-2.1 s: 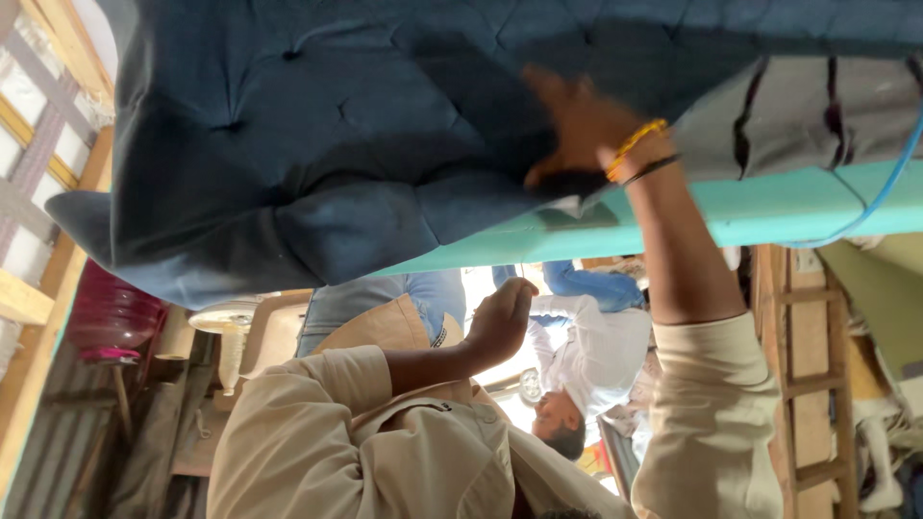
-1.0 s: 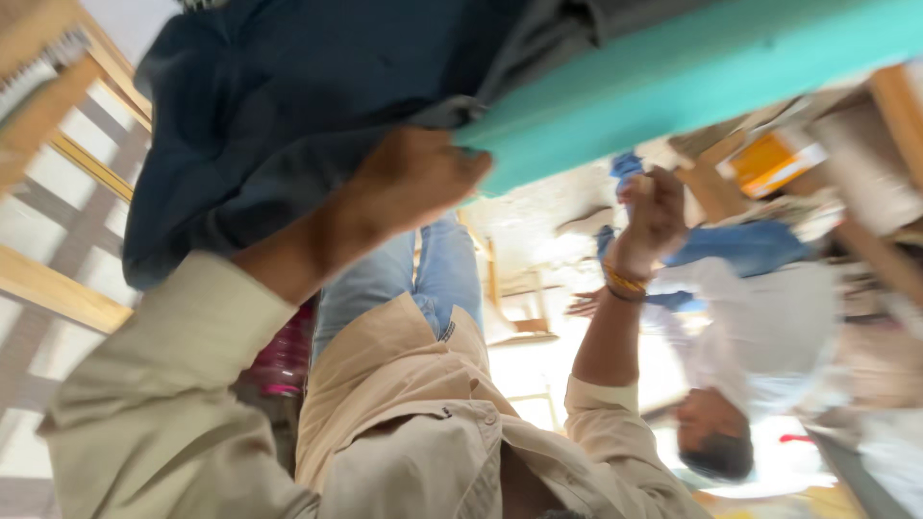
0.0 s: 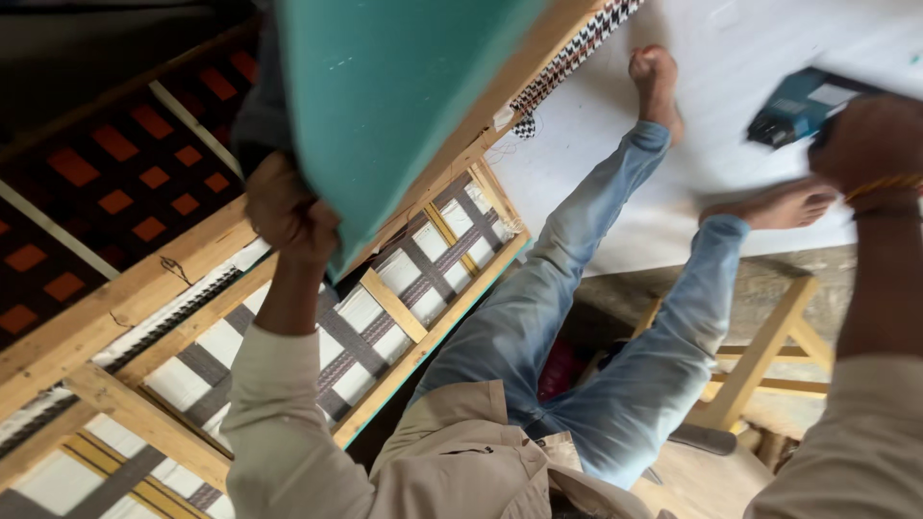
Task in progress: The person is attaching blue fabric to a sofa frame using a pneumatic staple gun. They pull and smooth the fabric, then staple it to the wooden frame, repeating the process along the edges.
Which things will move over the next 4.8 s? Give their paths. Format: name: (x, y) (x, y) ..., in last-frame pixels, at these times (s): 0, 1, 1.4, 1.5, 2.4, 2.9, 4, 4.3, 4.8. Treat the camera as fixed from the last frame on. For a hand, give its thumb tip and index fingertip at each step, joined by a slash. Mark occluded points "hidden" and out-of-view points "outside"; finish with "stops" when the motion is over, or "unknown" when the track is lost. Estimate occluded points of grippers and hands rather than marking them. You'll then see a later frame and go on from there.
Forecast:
blue pneumatic staple gun: (815, 112) (493, 258) (522, 270) (510, 272) (506, 262) (513, 261) (688, 153) (688, 204) (712, 428)
dark blue upholstery fabric: (263, 123) (313, 98) (316, 142) stops
left hand: (335, 203)/(323, 190) (368, 154)/(347, 154) (486, 256)/(469, 243) (472, 181)/(500, 191) (400, 283)/(401, 224) (460, 277)/(437, 220) (484, 293)/(470, 233) (526, 284)/(529, 252) (581, 378)/(602, 358)
right hand: (788, 130)/(828, 121) (503, 266)/(496, 228) (527, 284)/(531, 235) (525, 280)/(520, 237) (524, 261)/(512, 227) (522, 266)/(516, 221) (681, 161)/(708, 146) (703, 231)/(717, 211) (671, 505)/(670, 458)

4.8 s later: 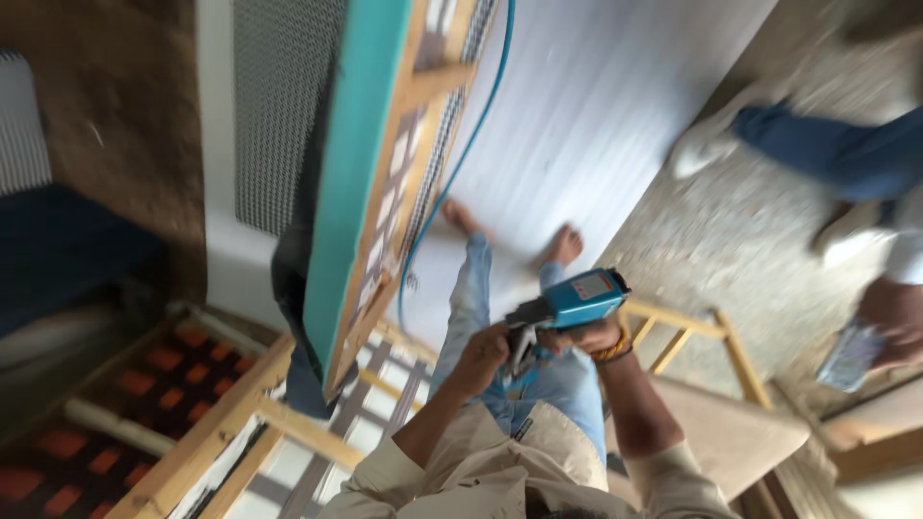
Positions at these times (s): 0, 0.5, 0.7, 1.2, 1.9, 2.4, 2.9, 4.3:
blue pneumatic staple gun: (565, 310) (617, 305) (608, 280) (765, 75) outside outside hidden hidden
left hand: (504, 346)/(516, 341) (548, 308)/(577, 333) (542, 302)/(560, 300) (555, 209)/(620, 77) outside outside unknown
right hand: (563, 340)/(544, 315) (644, 325)/(615, 330) (648, 293)/(610, 293) (885, 91)/outside outside outside unknown

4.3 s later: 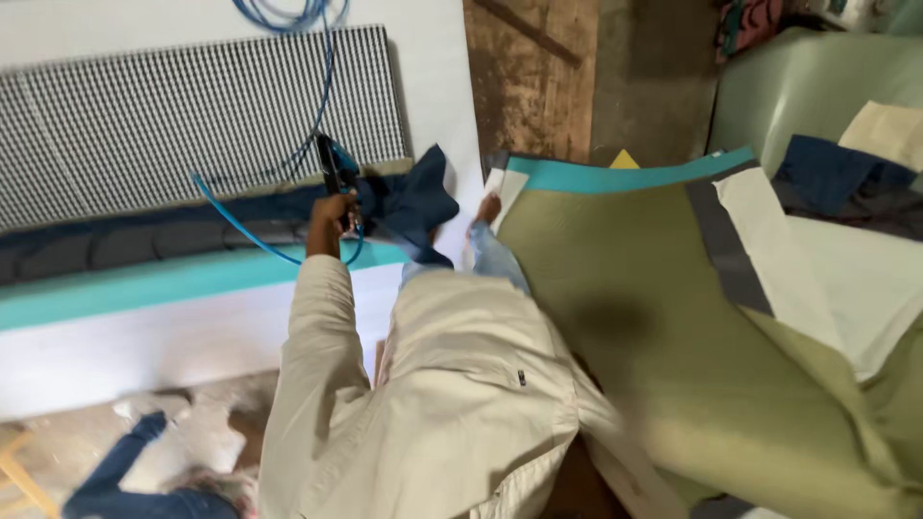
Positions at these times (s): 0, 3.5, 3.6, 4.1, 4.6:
blue pneumatic staple gun: (339, 180) (424, 149) (424, 145) (410, 66) outside
left hand: (367, 180)/(363, 193) (454, 157)/(446, 168) (455, 159)/(450, 171) (450, 93)/(430, 106) (423, 45)/(398, 52)
right hand: (547, 324)/(546, 330) outside outside outside outside

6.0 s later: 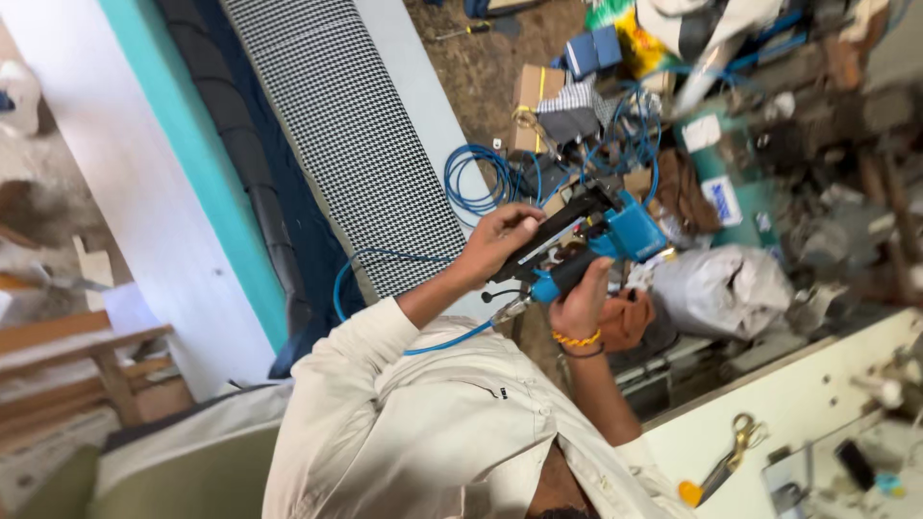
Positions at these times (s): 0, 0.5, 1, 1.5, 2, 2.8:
blue pneumatic staple gun: (588, 242) (644, 352) (560, 299) (475, 305) (361, 294) (324, 216)
left hand: (527, 227)/(538, 226) (585, 338)/(575, 339) (465, 297)/(467, 281) (249, 483)/(241, 499) (163, 452)/(177, 451) (57, 376)/(77, 377)
right hand: (613, 269)/(594, 255) (651, 381)/(618, 337) (558, 325)/(544, 319) (459, 317)/(468, 310) (355, 317)/(381, 299) (311, 230)/(332, 229)

